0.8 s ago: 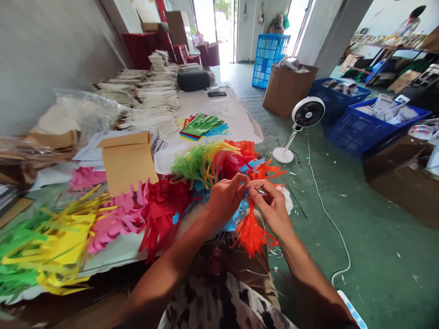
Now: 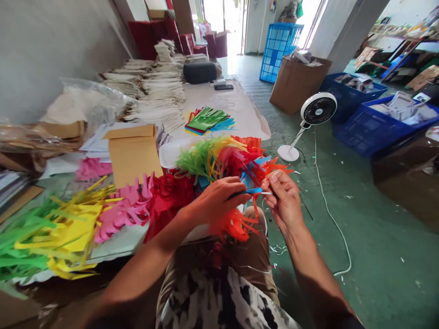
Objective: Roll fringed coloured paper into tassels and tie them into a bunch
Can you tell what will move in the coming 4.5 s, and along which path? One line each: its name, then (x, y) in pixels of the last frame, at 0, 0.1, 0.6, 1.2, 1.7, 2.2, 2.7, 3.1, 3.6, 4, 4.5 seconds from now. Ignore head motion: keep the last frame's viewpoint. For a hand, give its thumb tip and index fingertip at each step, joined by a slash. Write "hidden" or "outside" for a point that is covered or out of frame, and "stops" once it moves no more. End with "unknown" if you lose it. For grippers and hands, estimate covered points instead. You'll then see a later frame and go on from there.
red paper tassel: (235, 160) (235, 160) (233, 159) (233, 140) (250, 183) (248, 184) (245, 186) (243, 186) (239, 183) (238, 187) (238, 187)
left hand: (254, 199)/(242, 208) (244, 194)/(234, 205) (235, 176)/(236, 180) (221, 120)/(225, 121) (260, 184)/(260, 184) (257, 182)/(258, 184) (253, 182)/(256, 181) (249, 182)/(253, 179) (247, 179)/(247, 182) (245, 181)/(248, 184) (240, 188)/(247, 187)
right hand: (268, 176)/(268, 183) (267, 177)/(267, 184) (259, 185)/(258, 192) (263, 187)/(260, 192) (268, 178)/(267, 177) (261, 179)/(260, 181) (258, 179)/(258, 182) (255, 179)/(255, 184) (251, 180)/(250, 184) (248, 181)/(246, 185) (246, 184)/(245, 188)

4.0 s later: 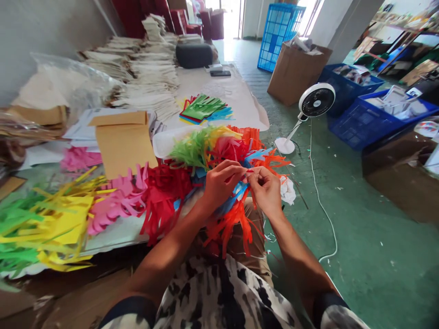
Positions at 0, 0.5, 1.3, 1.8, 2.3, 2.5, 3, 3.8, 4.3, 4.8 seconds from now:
red paper tassel: (237, 176) (238, 177) (229, 187) (228, 183) (227, 185) (226, 188) (229, 182) (215, 191) (214, 196) (213, 196)
pink paper tassel: hidden hidden hidden hidden hidden hidden (224, 146) (224, 146) (232, 149) (231, 146)
left hand: (244, 171)/(247, 174) (239, 179)/(246, 177) (242, 178)/(238, 177) (234, 164)/(235, 168) (238, 169)/(236, 170) (241, 174)/(235, 170) (243, 180)/(240, 173) (226, 161)/(221, 158) (224, 155)/(224, 160) (228, 133)/(227, 132)
right hand: (247, 172)/(245, 176) (245, 174)/(244, 178) (243, 170)/(242, 175) (238, 171)/(242, 155) (239, 171)/(244, 153) (240, 172)/(244, 156) (248, 167)/(248, 169) (255, 156)/(255, 161) (253, 160)/(252, 164) (254, 161)/(252, 165)

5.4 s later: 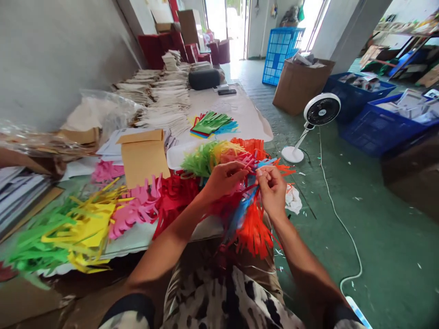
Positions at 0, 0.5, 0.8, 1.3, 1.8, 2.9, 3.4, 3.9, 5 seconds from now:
bunch of paper tassels on string: (250, 218) (245, 220) (244, 221) (243, 220) (244, 221) (248, 228) (248, 227) (247, 226) (254, 211)
red paper tassel: (226, 207) (225, 213) (223, 215) (222, 214) (221, 215) (220, 220) (220, 219) (219, 219) hidden
pink paper tassel: (239, 169) (237, 191) (239, 192) (235, 189) (234, 186) (235, 191) (236, 190) (233, 197) (245, 184)
left hand: (251, 172)/(249, 173) (254, 179)/(252, 181) (250, 179)/(251, 179) (247, 175)/(246, 175) (242, 171)/(240, 177) (245, 173)/(243, 181) (245, 174)/(242, 182) (247, 182)/(244, 181) (247, 190)/(242, 193)
right hand: (259, 170)/(258, 174) (253, 174)/(252, 173) (252, 174)/(249, 176) (250, 173)/(247, 175) (248, 173)/(249, 170) (246, 179)/(249, 165) (247, 180)/(250, 166) (245, 184)/(249, 165) (265, 159)/(264, 163)

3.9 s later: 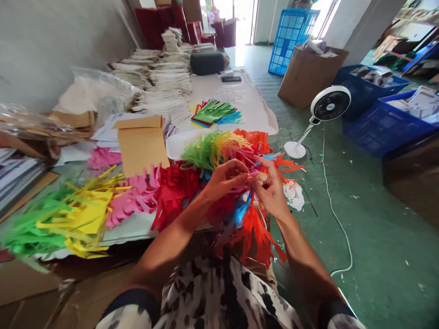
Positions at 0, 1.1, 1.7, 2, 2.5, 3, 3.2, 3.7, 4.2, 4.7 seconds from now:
bunch of paper tassels on string: (248, 221) (255, 206) (249, 210) (248, 208) (250, 209) (252, 208) (250, 211) (247, 214) stops
pink paper tassel: (235, 192) (248, 178) (230, 207) (230, 207) (230, 208) (232, 206) (231, 212) (228, 215) stops
yellow paper tassel: (227, 142) (227, 142) (227, 142) (227, 141) (225, 143) (220, 148) (227, 175) (232, 182) stops
left hand: (251, 176)/(247, 175) (249, 184)/(243, 187) (216, 157)/(215, 160) (221, 157)/(225, 157) (222, 134)/(220, 136) (227, 132)/(222, 133) (243, 159)/(238, 161) (247, 166)/(247, 165) (249, 169)/(248, 167) (246, 167)/(246, 165)
right hand: (248, 178)/(253, 159) (270, 153)/(268, 157) (267, 158)/(268, 162) (265, 159)/(265, 163) (264, 158)/(263, 163) (268, 156)/(268, 162) (259, 156)/(258, 161) (251, 161)/(250, 165) (250, 163)/(248, 163) (248, 163)/(248, 166)

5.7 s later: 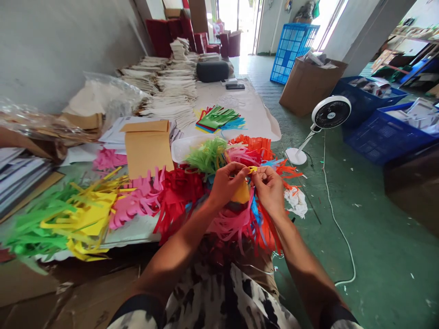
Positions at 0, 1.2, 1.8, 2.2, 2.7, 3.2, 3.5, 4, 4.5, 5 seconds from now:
bunch of paper tassels on string: (252, 220) (256, 222) (259, 223) (258, 223) (259, 222) (262, 217) (259, 213) (254, 215) stops
pink paper tassel: (232, 222) (234, 225) (236, 224) (235, 224) (236, 222) (238, 217) (240, 214) (240, 210) (239, 211) (237, 211)
yellow paper tassel: (241, 191) (244, 191) (246, 192) (245, 196) (245, 197) (247, 198) (247, 193) (225, 199) stops
left hand: (251, 169)/(248, 174) (248, 171)/(249, 172) (260, 175)/(255, 179) (261, 173)/(261, 176) (257, 162)/(256, 167) (270, 179)/(265, 180) (260, 187)/(257, 192) (215, 168)/(218, 169) (215, 166)/(222, 164) (215, 171)/(216, 172)
right hand: (252, 170)/(254, 176) (251, 171)/(254, 184) (261, 173)/(261, 176) (259, 176)/(258, 180) (259, 172)/(256, 172) (272, 162)/(268, 167) (271, 163)/(266, 168) (262, 165)/(261, 171) stops

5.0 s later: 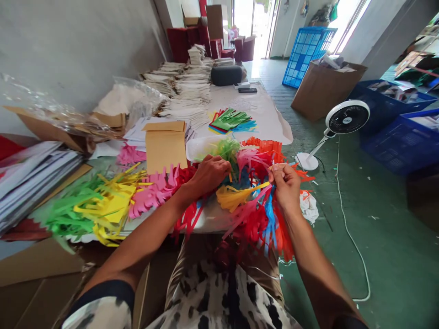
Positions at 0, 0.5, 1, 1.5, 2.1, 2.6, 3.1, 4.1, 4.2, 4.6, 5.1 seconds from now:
pink paper tassel: (247, 210) (247, 211) (244, 212) (244, 214) (244, 215) (244, 216) (245, 218) (247, 216) (247, 216) stops
yellow paper tassel: (234, 196) (234, 197) (232, 197) (235, 200) (237, 201) (238, 205) (238, 204) (234, 204) (235, 204) (236, 204) (235, 210)
green paper tassel: (226, 154) (224, 154) (222, 160) (244, 179) (244, 184) (250, 180) (253, 179) (244, 184) (244, 184) (245, 189) (248, 189)
left hand: (226, 170)/(227, 172) (233, 181)/(233, 182) (224, 148)/(216, 147) (262, 174)/(259, 170) (259, 173)/(258, 169) (257, 172)/(258, 171) (254, 172)/(251, 169) (256, 171)/(252, 163) (258, 174)/(254, 164) (257, 175)/(253, 166) (259, 185)/(256, 176)
right hand: (272, 165)/(269, 171) (271, 166)/(268, 171) (268, 165)/(265, 170) (262, 166)/(261, 168) (263, 168)/(261, 171) (262, 170)/(261, 177) (258, 170)/(258, 178) (258, 170)/(262, 155) (259, 169)/(262, 155) (261, 170)/(259, 159) (257, 177)/(255, 179)

